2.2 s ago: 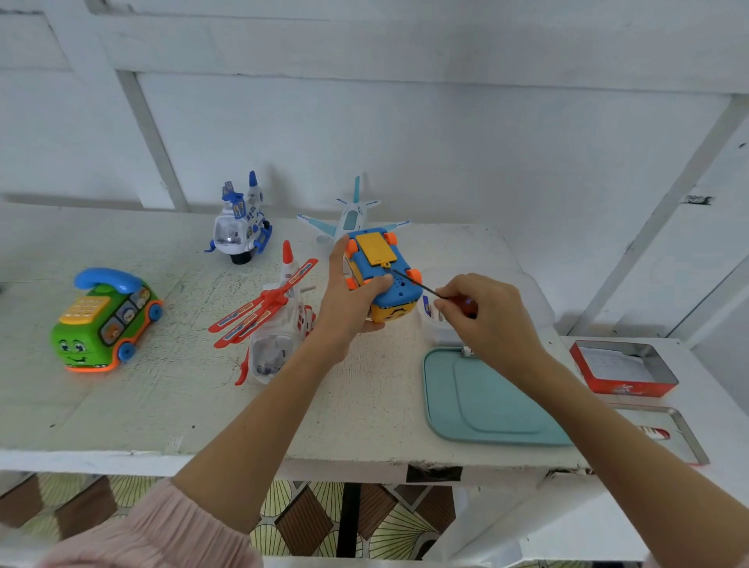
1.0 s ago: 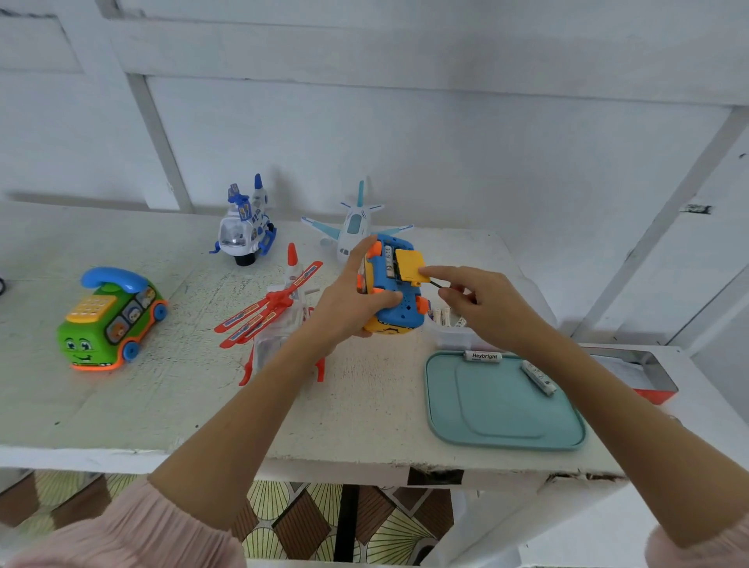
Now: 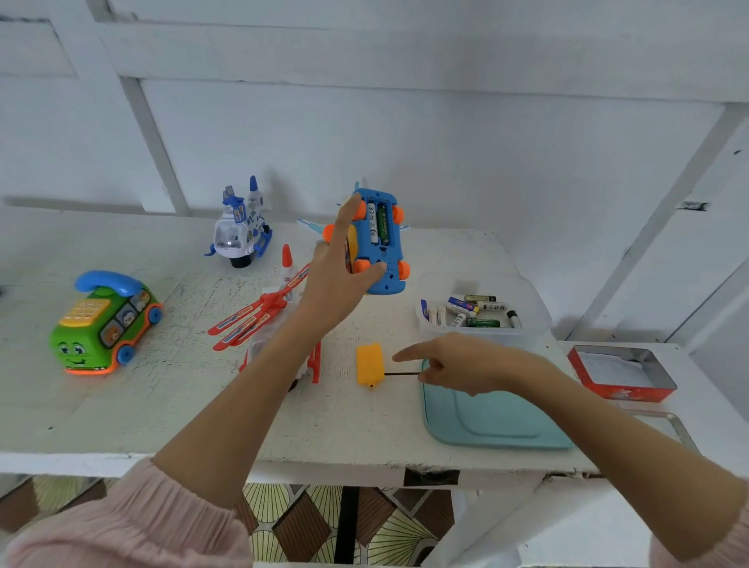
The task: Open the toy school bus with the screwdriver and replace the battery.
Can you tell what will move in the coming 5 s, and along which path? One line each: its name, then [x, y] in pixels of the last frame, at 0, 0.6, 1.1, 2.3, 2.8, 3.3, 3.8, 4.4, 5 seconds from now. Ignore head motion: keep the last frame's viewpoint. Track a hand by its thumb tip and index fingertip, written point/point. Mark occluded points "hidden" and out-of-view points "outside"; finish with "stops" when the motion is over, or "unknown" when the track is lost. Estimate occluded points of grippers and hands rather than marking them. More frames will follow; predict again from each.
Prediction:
yellow and blue toy school bus: [374, 241] [425, 240] [458, 238] [478, 238] [478, 230] [474, 234] [477, 238] [481, 240] [473, 247]
red-handled screwdriver: [419, 374] [494, 232] [528, 227] [568, 258] [523, 253] [519, 263] [544, 238] [546, 236] [552, 253]
green battery: [383, 224] [439, 220] [479, 220] [507, 243] [491, 308] stops
white battery: [372, 224] [425, 222] [463, 223] [484, 236] [485, 214] [472, 215] [484, 226] [491, 238] [481, 247]
left hand: [380, 265]/[366, 199] [418, 262]/[416, 191] [453, 257]/[459, 186] [458, 258]/[497, 210] [474, 251]/[487, 185] [468, 254]/[464, 195] [468, 261]/[486, 195] [464, 258]/[502, 210] [455, 262]/[490, 220]
right hand: [417, 368]/[387, 351] [494, 231]/[490, 231] [529, 221]/[525, 221] [577, 244]/[571, 256] [531, 243]/[523, 250] [525, 259]/[521, 261] [554, 229]/[544, 236] [556, 223]/[552, 233] [563, 244]/[555, 251]

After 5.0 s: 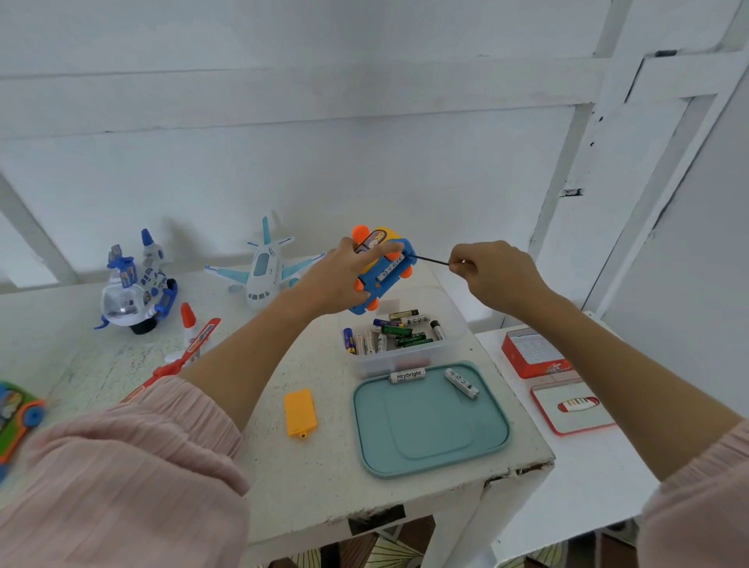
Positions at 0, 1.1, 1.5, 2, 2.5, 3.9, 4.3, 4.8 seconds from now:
yellow and blue toy school bus: [382, 268] [369, 254] [298, 252] [266, 290] [300, 289] [359, 322] [362, 311] [363, 315]
red-handled screwdriver: [451, 263] [452, 284] [384, 352] [300, 455] stops
white battery: [407, 375] [407, 375] [407, 375] [407, 375] [400, 378] [371, 297] [369, 278] [369, 292]
left hand: [368, 287]/[392, 240] [365, 277]/[366, 219] [301, 276]/[269, 215] [268, 316]/[231, 251] [304, 314]/[267, 250] [362, 346]/[333, 277] [367, 337]/[332, 269] [366, 337]/[335, 272]
right hand: [458, 254]/[454, 261] [460, 281]/[453, 285] [394, 360]/[375, 349] [312, 452]/[300, 441] [389, 394]/[376, 383] [367, 290]/[370, 279] [370, 291]/[374, 292] [454, 351]/[440, 342]

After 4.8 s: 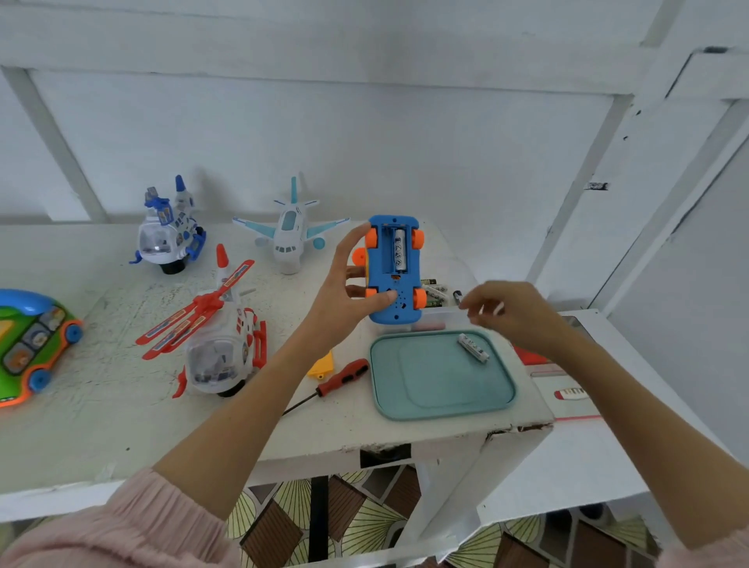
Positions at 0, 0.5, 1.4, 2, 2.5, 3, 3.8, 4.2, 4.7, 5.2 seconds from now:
yellow and blue toy school bus: [393, 269] [395, 270] [392, 268] [395, 266] [397, 266] [385, 250] [271, 224] [267, 224] [308, 229] [334, 252]
yellow battery cover: [322, 365] [322, 365] [322, 365] [322, 365] [322, 365] [322, 365] [310, 356] [311, 336] [335, 211] [333, 229]
white battery: [399, 249] [399, 250] [401, 247] [402, 245] [405, 245] [391, 228] [275, 201] [270, 201] [314, 209] hidden
white battery: [473, 348] [467, 343] [390, 244] [391, 245] [395, 244] [380, 230] [254, 204] [250, 204] [295, 209] hidden
left hand: [393, 291]/[372, 225] [393, 291]/[369, 228] [396, 288]/[372, 224] [397, 288]/[373, 223] [398, 287]/[378, 223] [386, 271]/[362, 205] [275, 252]/[229, 186] [272, 250]/[226, 183] [315, 258]/[274, 188] [340, 278]/[305, 209]
right hand: [473, 316]/[460, 306] [465, 348]/[447, 336] [401, 248]/[404, 254] [386, 260]/[395, 247] [389, 262]/[397, 248] [390, 240]/[380, 225] [305, 363]/[307, 340] [312, 341]/[304, 320] [349, 228]/[337, 195] [346, 246]/[339, 217]

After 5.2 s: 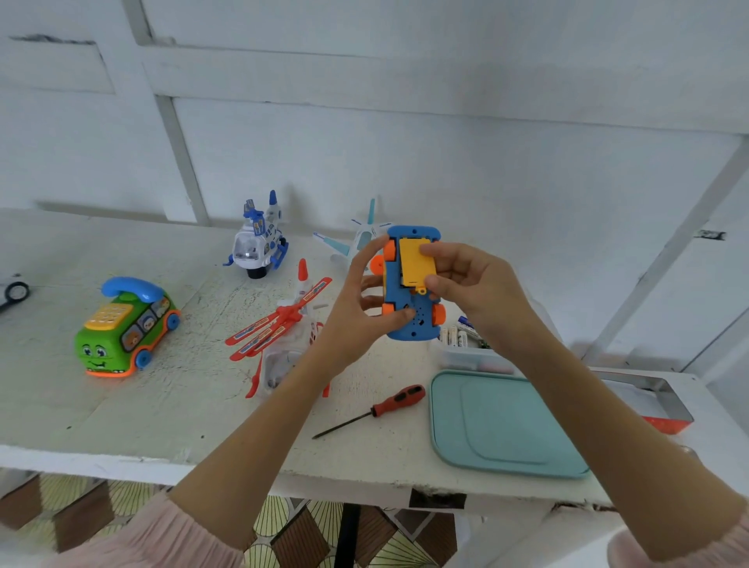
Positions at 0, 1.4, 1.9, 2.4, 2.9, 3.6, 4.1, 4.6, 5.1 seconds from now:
yellow and blue toy school bus: [412, 282] [416, 283] [413, 284] [383, 268] [380, 283] [396, 264] [397, 264] stops
red-handled screwdriver: [371, 411] [371, 411] [371, 411] [371, 411] [385, 396] [454, 320] [451, 318] [454, 316] [458, 319]
yellow battery cover: [417, 262] [417, 263] [415, 264] [387, 254] [384, 269] [408, 253] [412, 253] [420, 263] [422, 271]
left hand: [414, 309]/[390, 238] [417, 309]/[392, 238] [415, 307]/[389, 240] [387, 294]/[367, 228] [382, 309]/[366, 245] [392, 289]/[391, 224] [395, 287]/[389, 223] [398, 291]/[411, 233] [403, 296]/[416, 238]
right hand: [425, 278]/[421, 249] [418, 286]/[421, 253] [413, 287]/[417, 255] [403, 380]/[392, 365] [400, 396]/[392, 392] [460, 330]/[468, 332] [458, 326]/[463, 328] [466, 318]/[459, 327] [458, 322]/[466, 325]

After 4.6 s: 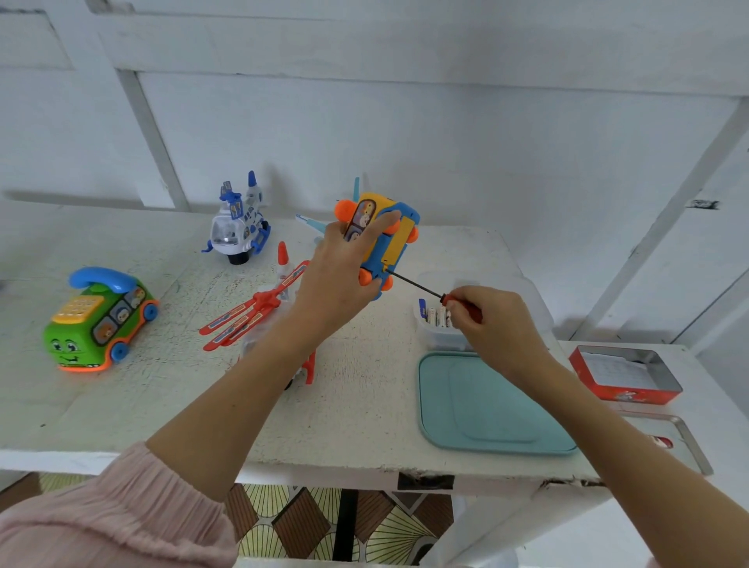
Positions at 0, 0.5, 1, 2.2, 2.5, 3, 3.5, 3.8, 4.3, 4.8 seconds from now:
yellow and blue toy school bus: [382, 241] [384, 246] [387, 245] [376, 248] [378, 249] [376, 252] [374, 248] [373, 252] [368, 250] [366, 249]
red-handled screwdriver: [440, 296] [444, 299] [444, 305] [431, 307] [434, 312] [428, 309] [428, 308] [431, 313] [424, 303] [419, 313]
yellow battery cover: [398, 241] [400, 248] [402, 247] [393, 247] [393, 248] [393, 251] [390, 249] [388, 253] [384, 250] [382, 247]
left hand: [382, 273]/[391, 210] [387, 278]/[396, 215] [385, 277]/[397, 213] [377, 283]/[380, 215] [376, 281]/[381, 215] [375, 284]/[380, 219] [372, 284]/[377, 217] [372, 286]/[375, 221] [366, 286]/[368, 218] [366, 281]/[370, 215]
right hand: [452, 298]/[446, 307] [443, 302]/[452, 305] [431, 310]/[451, 302] [433, 295]/[441, 329] [419, 319]/[449, 313] [423, 308]/[446, 328] [423, 301]/[445, 331] [415, 317]/[443, 317] [423, 292]/[441, 324] [419, 298]/[424, 331]

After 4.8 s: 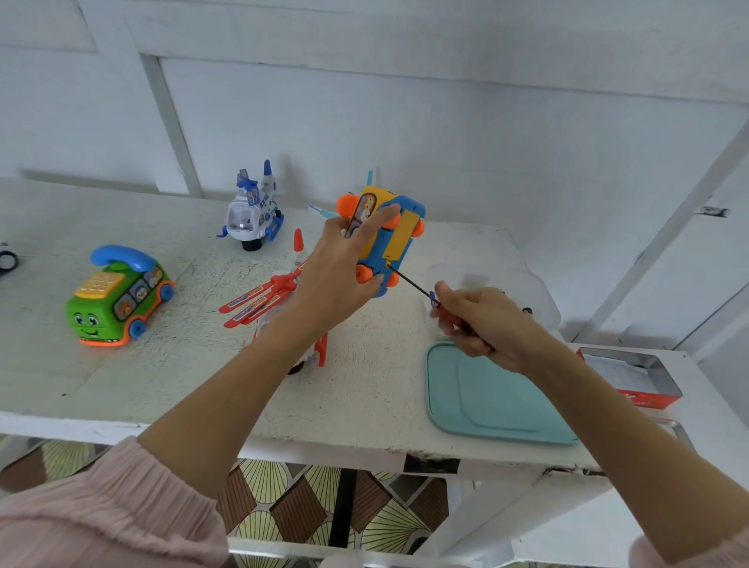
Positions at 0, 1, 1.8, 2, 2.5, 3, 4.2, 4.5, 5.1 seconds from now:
yellow and blue toy school bus: [384, 237] [378, 223] [327, 193] [318, 196] [300, 178] [127, 123] [99, 205] [107, 207] [108, 207]
red-handled screwdriver: [434, 300] [429, 300] [380, 347] [376, 357] [381, 361] stops
yellow battery cover: [399, 235] [394, 221] [345, 181] [334, 183] [326, 175] hidden hidden hidden hidden
left hand: [382, 269]/[389, 203] [371, 258]/[376, 188] [328, 229]/[316, 151] [322, 231]/[301, 154] [321, 218]/[265, 131] [153, 175]/[90, 102] [114, 232]/[85, 196] [119, 235]/[95, 204] [84, 191]/[62, 164]
right hand: [433, 286]/[437, 319] [435, 282]/[433, 313] [387, 353]/[386, 340] [380, 358]/[382, 351] [365, 194]/[376, 180] [136, 87]/[166, 102] [117, 188]/[123, 181] [124, 189]/[127, 178] [125, 149]/[142, 138]

